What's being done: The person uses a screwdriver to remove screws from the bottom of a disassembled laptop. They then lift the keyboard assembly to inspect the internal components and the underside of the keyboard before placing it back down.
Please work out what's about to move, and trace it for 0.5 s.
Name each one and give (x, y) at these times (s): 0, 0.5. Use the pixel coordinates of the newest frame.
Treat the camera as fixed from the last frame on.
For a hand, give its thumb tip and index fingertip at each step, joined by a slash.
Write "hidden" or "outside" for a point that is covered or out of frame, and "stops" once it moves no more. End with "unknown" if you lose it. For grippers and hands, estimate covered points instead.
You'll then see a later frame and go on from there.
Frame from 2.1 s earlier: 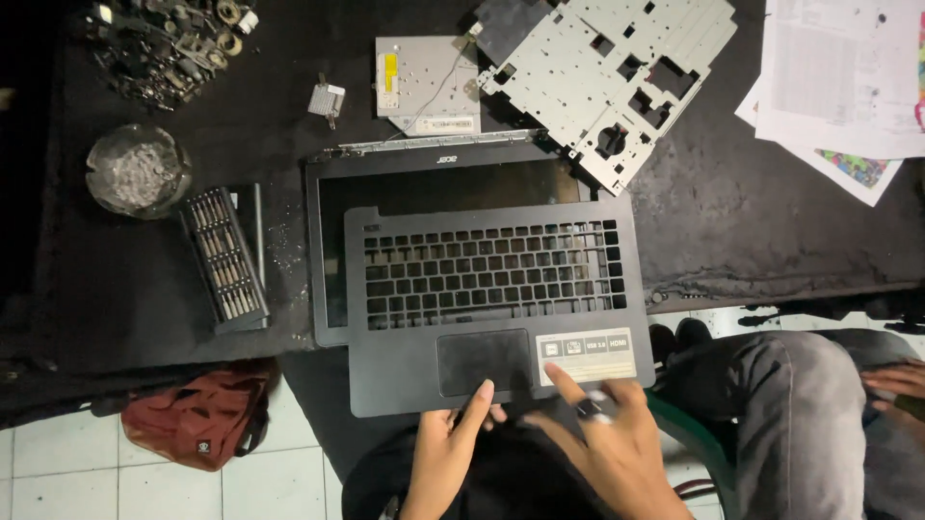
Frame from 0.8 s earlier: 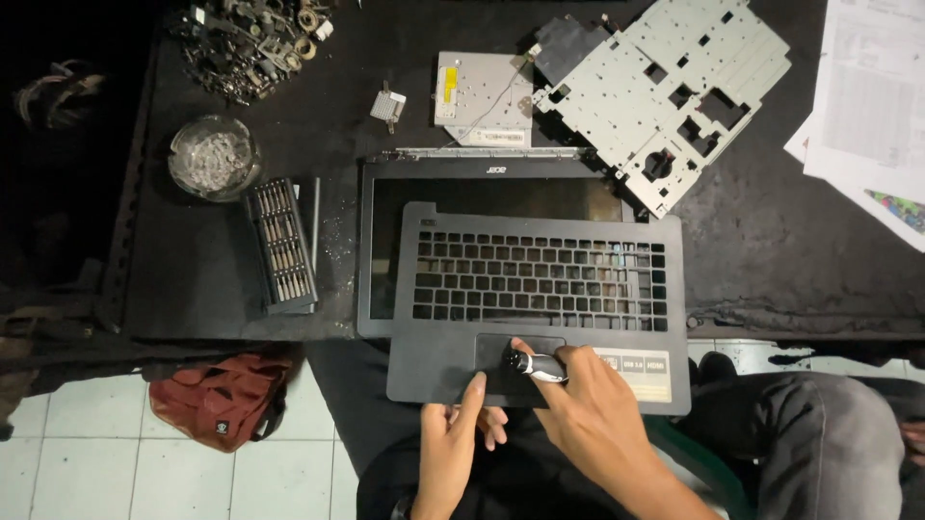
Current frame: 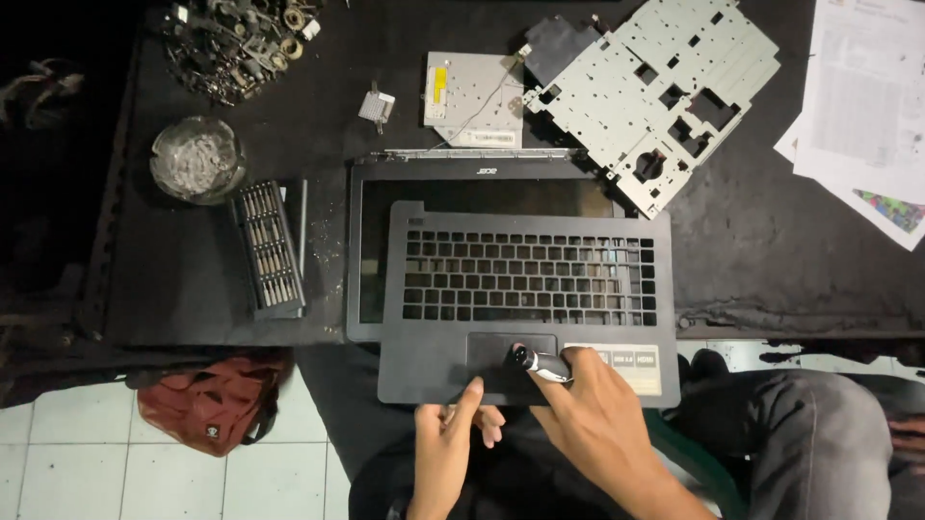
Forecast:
black and silver screwdriver: (541, 364) (559, 414)
right hand: (546, 396)/(536, 362) (527, 398)/(567, 413)

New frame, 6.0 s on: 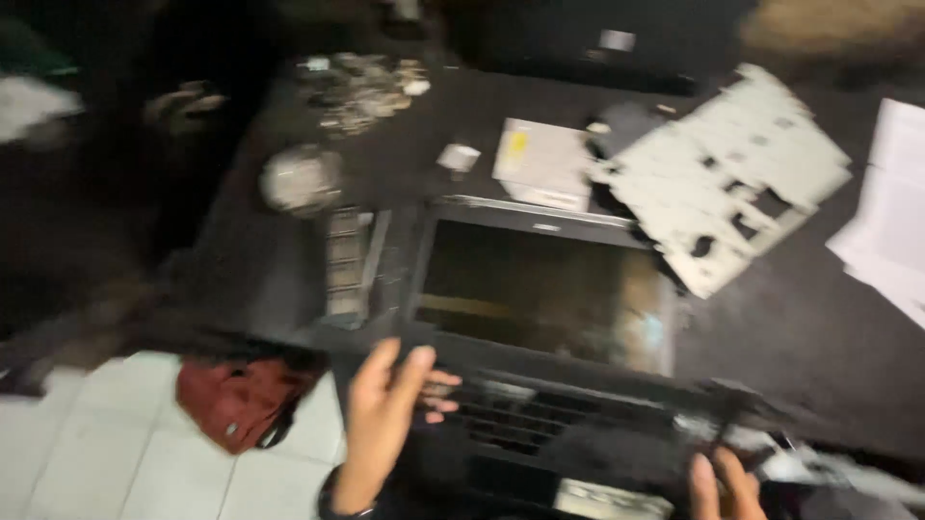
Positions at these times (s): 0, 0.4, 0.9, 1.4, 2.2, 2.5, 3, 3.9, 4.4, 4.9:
black laptop keyboard frame with touchpad: (556, 441) (504, 416) (530, 438) (568, 442) (582, 396) (580, 374) (579, 371) (565, 358) (574, 368) (572, 365)
black and silver screwdriver: (730, 416) (748, 379) (737, 382) (775, 413) (810, 381) (794, 355) (797, 361) (788, 368) (815, 387) (805, 390)
left hand: (424, 353)/(413, 357) (366, 355)/(364, 358) (392, 354)/(374, 346) (434, 351)/(425, 368) (415, 388)/(441, 358) (489, 443)/(451, 377) (507, 444)/(481, 383) (550, 461)/(529, 390) (485, 397)/(457, 356) (501, 404)/(484, 365)
right hand: (698, 458)/(708, 442) (685, 399)/(665, 393) (684, 405)/(672, 419) (727, 416)/(726, 465) (772, 391)/(752, 413) (762, 360)/(734, 370) (764, 365)/(739, 373) (751, 367)/(725, 374) (765, 398)/(745, 422) (764, 396)/(738, 413)

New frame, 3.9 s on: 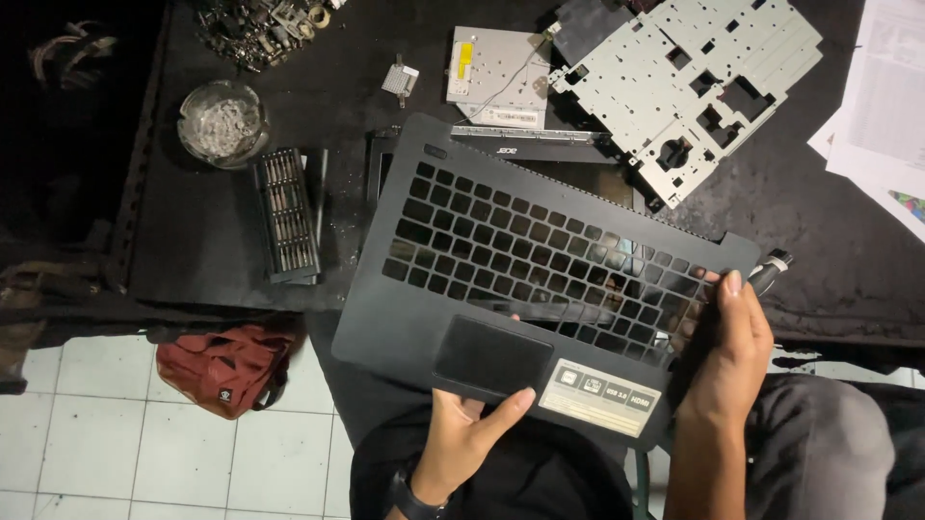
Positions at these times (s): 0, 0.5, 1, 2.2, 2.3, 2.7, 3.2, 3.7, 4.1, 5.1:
black laptop keyboard frame with touchpad: (538, 289) (548, 298) (545, 296) (534, 288) (530, 283) (545, 283) (548, 286) (556, 283) (557, 286) (546, 295)
black and silver screwdriver: (766, 273) (794, 289) (782, 294) (779, 289) (776, 284) (776, 283) (773, 282) (786, 284) (784, 284) (774, 290)
left hand: (528, 393)/(503, 326) (458, 338)/(428, 300) (475, 343)/(456, 306) (525, 386)/(485, 318) (528, 386)/(501, 323) (504, 376)/(465, 373) (481, 370)/(440, 396) (466, 361)/(408, 382) (463, 362)/(435, 341) (462, 314)/(420, 272)
right hand: (729, 277)/(702, 287) (742, 306)/(722, 332) (741, 304)/(716, 324) (740, 287)/(712, 289) (741, 286)/(711, 289) (742, 285)/(712, 285) (743, 285)/(717, 290) (747, 286)/(724, 297) (749, 285)/(718, 288) (731, 291)/(702, 298)

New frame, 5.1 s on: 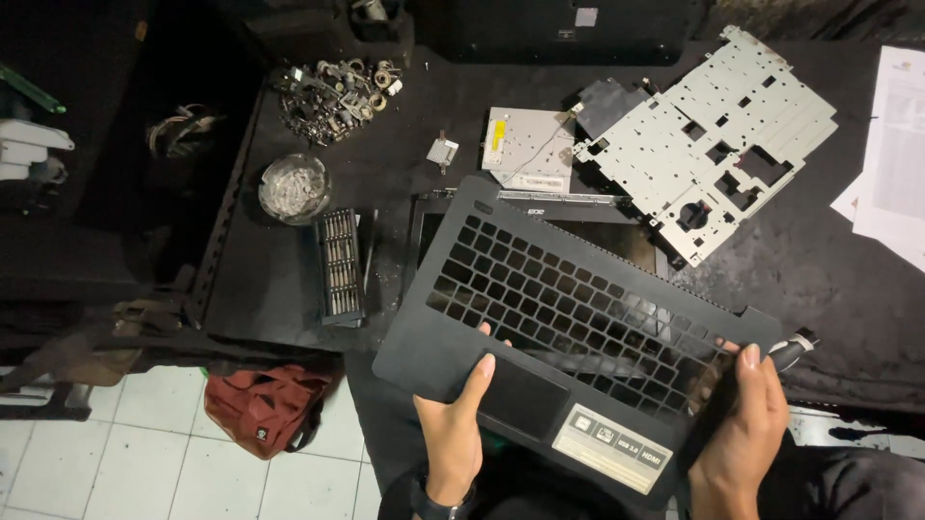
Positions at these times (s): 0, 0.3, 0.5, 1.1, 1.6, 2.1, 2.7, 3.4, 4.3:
black laptop keyboard frame with touchpad: (567, 347) (566, 338) (564, 333) (560, 329) (570, 325) (579, 324) (581, 329) (563, 322) (516, 263)
black and silver screwdriver: (791, 350) (789, 348) (784, 347) (783, 342) (795, 338) (800, 345) (799, 348) (797, 354) (689, 440)
left hand: (488, 361)/(451, 321) (519, 372)/(490, 328) (527, 380)/(502, 333) (552, 398)/(525, 341) (541, 419)/(527, 371) (513, 399)/(453, 331) (483, 386)/(452, 336) (488, 395)/(437, 335) (433, 460)/(460, 326)
right hand: (749, 350)/(721, 356) (745, 347)/(719, 349) (746, 345)/(719, 349) (744, 337)/(716, 337) (757, 335)/(735, 339) (766, 340)/(739, 344) (765, 345)/(736, 346) (760, 350)/(728, 343) (655, 440)/(624, 439)

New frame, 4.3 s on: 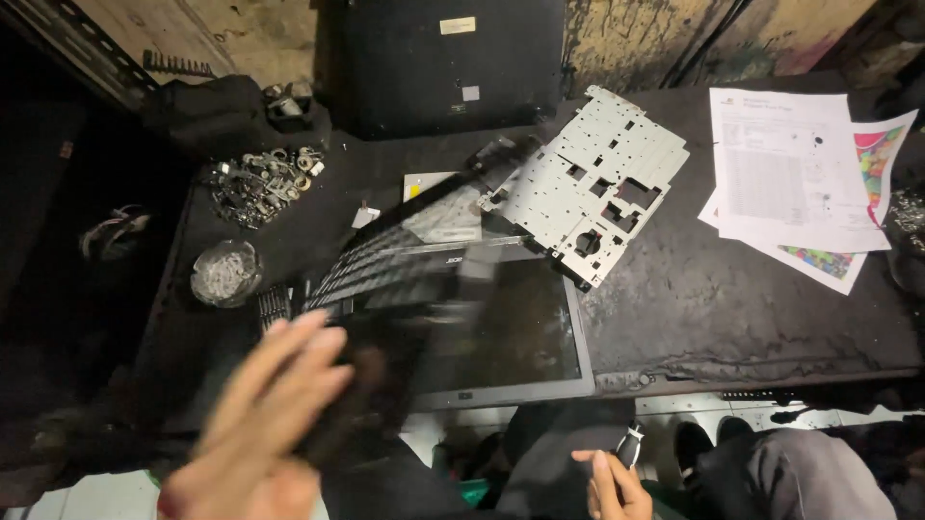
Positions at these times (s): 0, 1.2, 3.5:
black laptop keyboard frame with touchpad: (405, 311) (460, 355) (442, 346)
black and silver screwdriver: (629, 449) (589, 481) (668, 452)
left hand: (306, 491)/(339, 373) (508, 443)/(527, 403) unknown
right hand: (599, 456)/(573, 460) (587, 461)/(564, 460) (621, 461)/(713, 424)

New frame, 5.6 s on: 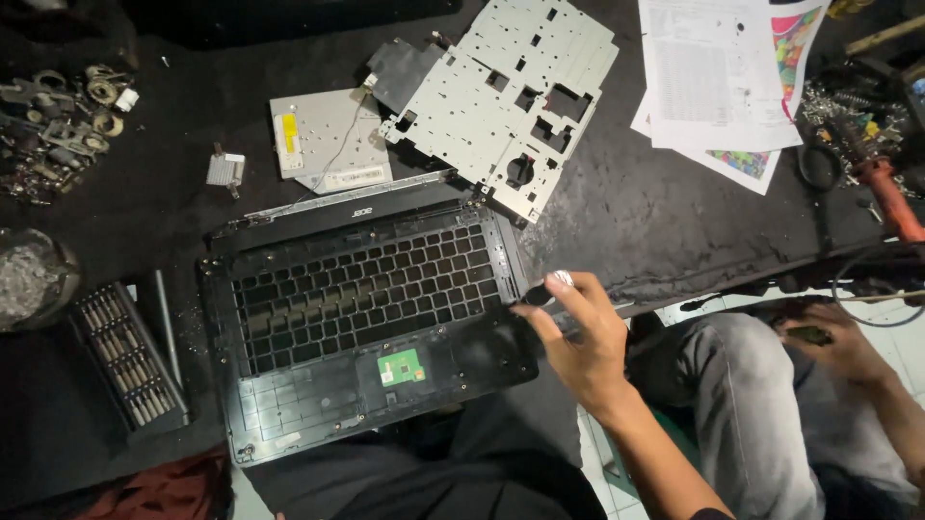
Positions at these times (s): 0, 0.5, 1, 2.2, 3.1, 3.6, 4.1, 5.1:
black and silver screwdriver: (543, 292) (567, 294) (561, 299) (550, 290) (523, 314) (553, 337) (530, 360) (558, 370)
right hand: (530, 311)/(550, 276) (546, 310)/(598, 268) (544, 316)/(584, 286) (528, 309)/(579, 269) (507, 325)/(542, 306) (535, 356)/(585, 318) (512, 374)/(549, 361) (544, 370)/(585, 371)

